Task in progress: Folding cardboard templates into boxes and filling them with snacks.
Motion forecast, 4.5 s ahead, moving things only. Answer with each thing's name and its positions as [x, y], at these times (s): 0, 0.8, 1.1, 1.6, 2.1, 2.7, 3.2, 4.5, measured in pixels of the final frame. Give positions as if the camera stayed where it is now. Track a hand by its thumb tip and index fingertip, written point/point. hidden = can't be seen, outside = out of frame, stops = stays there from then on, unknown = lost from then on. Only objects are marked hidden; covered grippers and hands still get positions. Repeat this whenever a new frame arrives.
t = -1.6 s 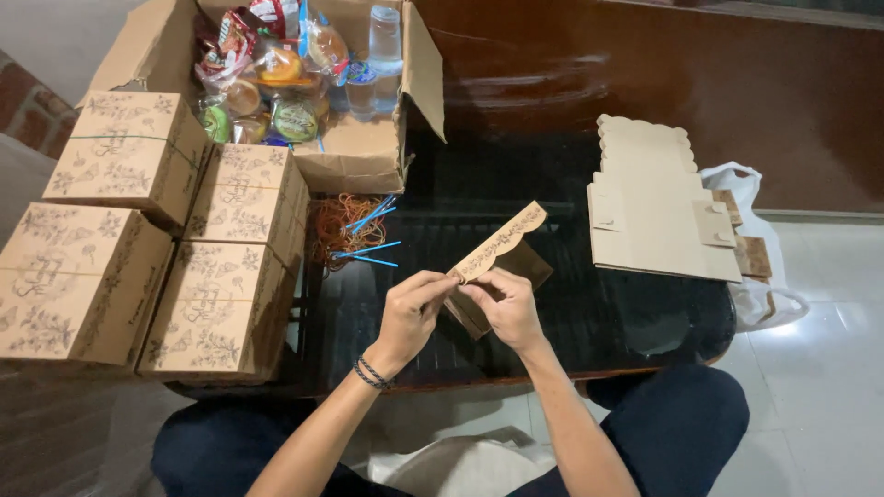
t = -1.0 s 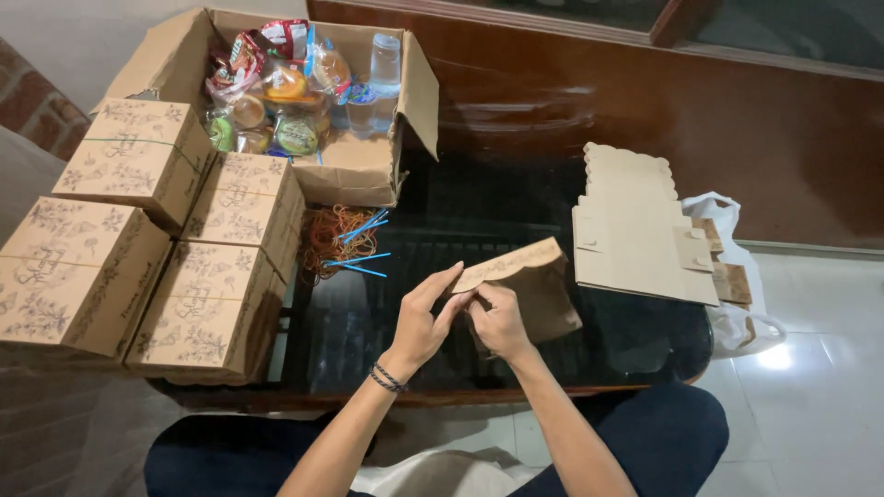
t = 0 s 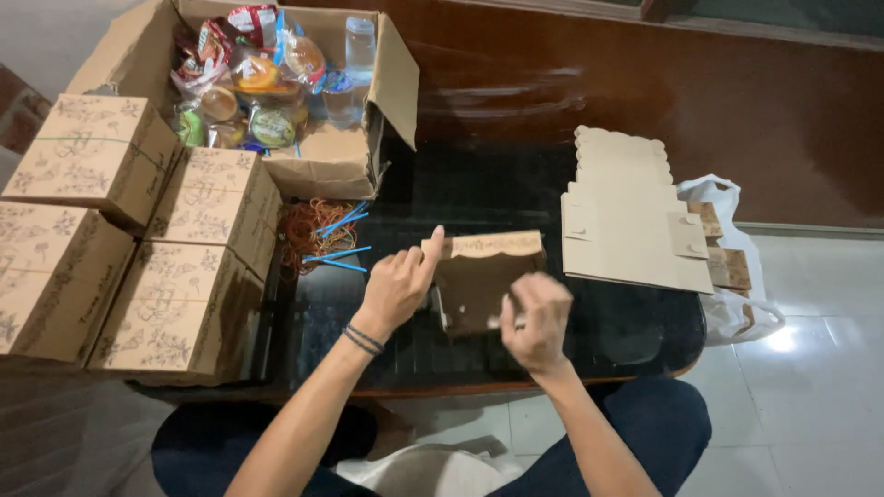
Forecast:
folded cardboard snack box with scalloped lid: [483, 280] [478, 278] [474, 288] [468, 298] [464, 260] [464, 267] stops
left hand: [422, 259]/[439, 232] [448, 245]/[457, 232] [431, 256]/[436, 262] [426, 267]/[419, 252] [426, 228]/[407, 212] [369, 280]/[371, 259] [353, 279]/[350, 264] [324, 152]/[325, 145]
right hand: [507, 295]/[513, 283] [509, 283]/[519, 259] [506, 270]/[507, 270] [505, 281]/[534, 258] [493, 303]/[517, 266] [502, 294]/[528, 265] [509, 293]/[521, 271] [537, 271]/[533, 260]

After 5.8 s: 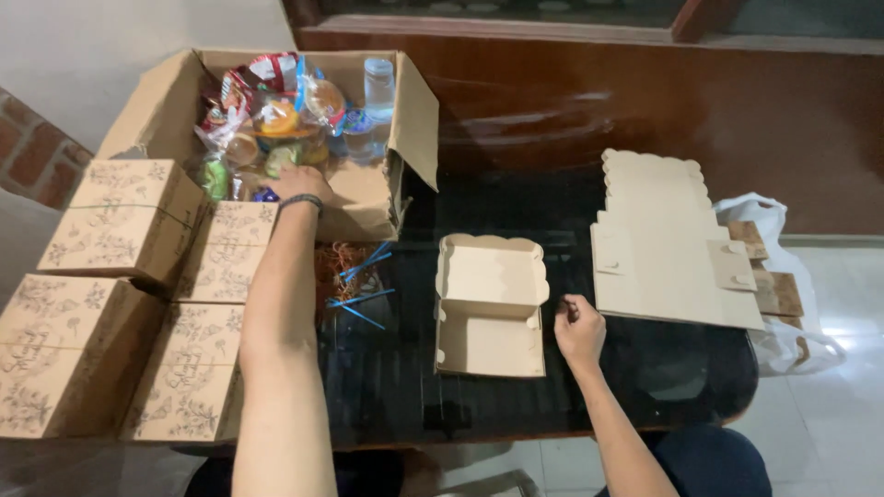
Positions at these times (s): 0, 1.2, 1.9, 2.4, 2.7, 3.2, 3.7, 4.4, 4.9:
round green pastry in clear wrapper: [283, 163] [473, 345] [486, 362] [479, 359] stops
left hand: [310, 169]/[304, 169] [455, 354]/[456, 355] [476, 348]/[489, 340] [479, 348]/[483, 344] [518, 401]/[522, 372] [506, 413]/[507, 382] [360, 191]/[351, 168] [385, 156]/[353, 115] [375, 161]/[373, 142]

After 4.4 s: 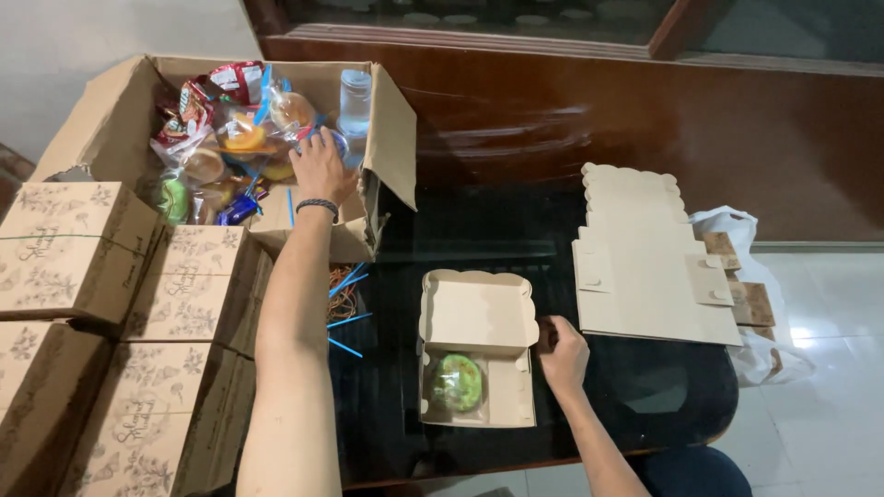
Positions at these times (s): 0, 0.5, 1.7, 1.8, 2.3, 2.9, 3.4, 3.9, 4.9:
clear water cup with blue lid: [331, 149] [324, 140] [506, 392] [510, 393] [510, 395] [510, 398] stops
left hand: [359, 172]/[324, 129] [348, 177]/[345, 157] [529, 392]/[502, 368] [535, 394]/[505, 372] [510, 403]/[488, 370] [509, 416]/[489, 376] [504, 410]/[507, 377] [357, 314]/[358, 304] [248, 172]/[228, 151]
right hand: [543, 326]/[540, 325] [542, 328]/[539, 325] [540, 329]/[540, 327] [541, 330]/[541, 329] [542, 332]/[542, 336] [545, 333]/[542, 336] [547, 334]/[542, 338] stops

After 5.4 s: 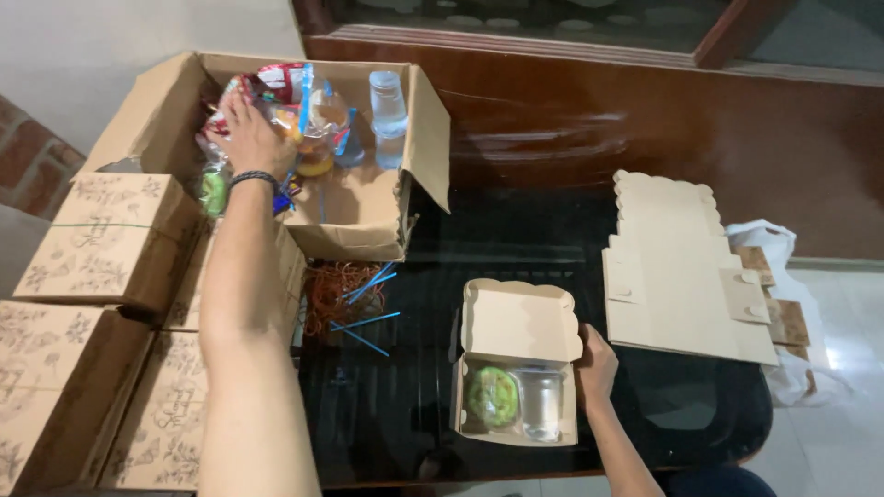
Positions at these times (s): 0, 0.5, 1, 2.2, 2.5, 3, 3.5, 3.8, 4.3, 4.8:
red and white snack packet: [238, 97] [309, 135] [507, 328] [539, 436] [509, 415] stops
left hand: [297, 133]/[243, 97] [328, 159]/[305, 137] [499, 327]/[439, 274] [512, 420]/[512, 416] [487, 413]/[478, 416] [492, 406]/[502, 391] [486, 411]/[497, 392] [481, 391]/[487, 372] [362, 295]/[356, 291] [360, 299]/[354, 299]
right hand: [569, 337]/[572, 341] [579, 339]/[579, 348] [592, 343]/[589, 332] [545, 389]/[543, 385] [543, 404]/[560, 373] [582, 384]/[595, 366] [581, 381]/[602, 355] [570, 379]/[590, 355] [566, 377]/[585, 354] [569, 374]/[583, 352]

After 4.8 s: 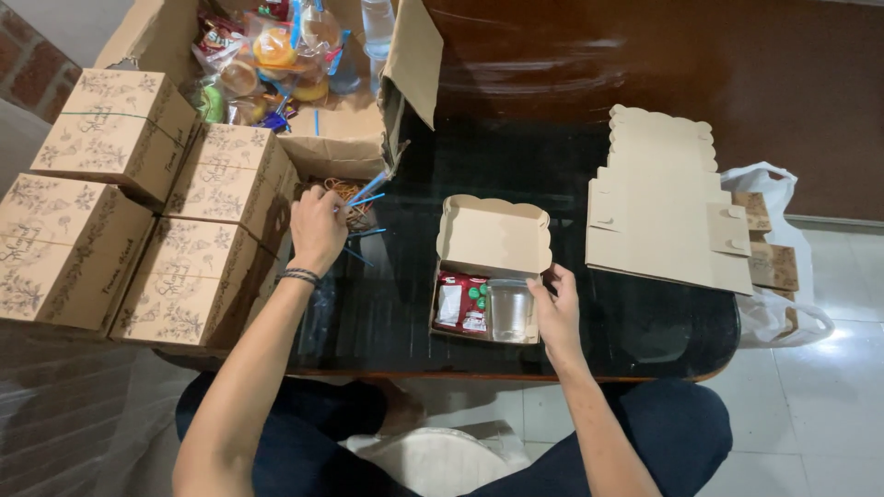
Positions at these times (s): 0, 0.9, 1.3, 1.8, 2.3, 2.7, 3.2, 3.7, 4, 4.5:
folded cardboard snack box with scalloped lid: [490, 271] [490, 271] [490, 271] [490, 271] [493, 271] [494, 288] [490, 302] [484, 306] [483, 296] [479, 280]
short blue straw: [365, 192] [492, 305] [494, 306] [490, 304] [490, 304] [490, 304] hidden hidden hidden hidden
left hand: [345, 212]/[339, 210] [452, 301]/[457, 307] [460, 300]/[463, 290] [343, 196]/[327, 192] [455, 262]/[445, 233] [433, 270]/[453, 256] [431, 299]/[451, 267] [444, 348]/[451, 301] [438, 332]/[450, 291] [447, 325]/[448, 276]
right hand: [530, 278]/[549, 262] [540, 269]/[536, 262] [541, 271]/[539, 262] [539, 267]/[543, 255] [536, 261]/[538, 247] [542, 279]/[533, 263] [545, 332]/[522, 291] [506, 362]/[499, 304] [512, 340]/[500, 298] [495, 336]/[519, 271]

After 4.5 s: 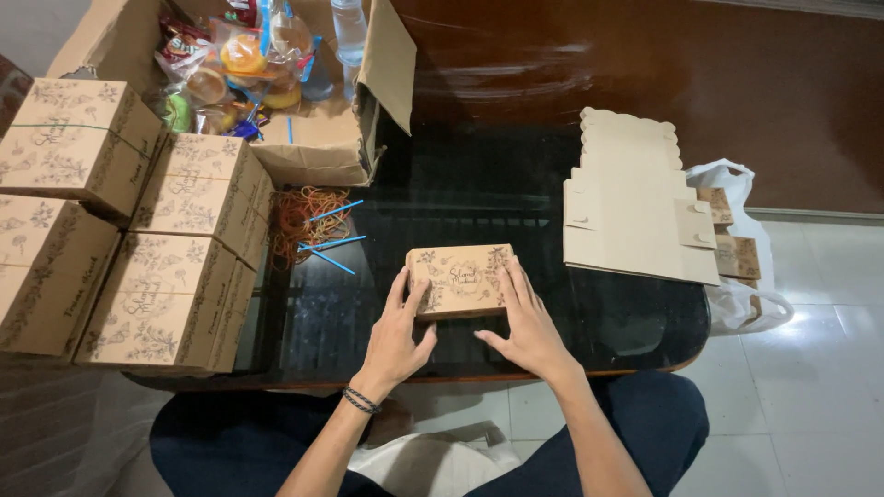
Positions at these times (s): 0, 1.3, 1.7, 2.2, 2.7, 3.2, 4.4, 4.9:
folded cardboard snack box with scalloped lid: [460, 282] [446, 270] stops
thin rubber band: hidden hidden hidden [309, 192] [406, 217] [522, 275] [495, 268] [474, 274]
left hand: [430, 329]/[429, 279] [483, 288]/[460, 250] [326, 202]/[324, 197] [308, 185]/[304, 190] [399, 222]/[401, 213] [504, 274]/[513, 281] [463, 222]/[467, 224] [480, 242]/[472, 240]
right hand: [478, 337]/[499, 271] [474, 328]/[487, 258] [496, 291]/[525, 246] [505, 281]/[528, 245] [499, 281]/[515, 257] [520, 275]/[525, 263] [487, 338]/[522, 282] [459, 312]/[503, 271]

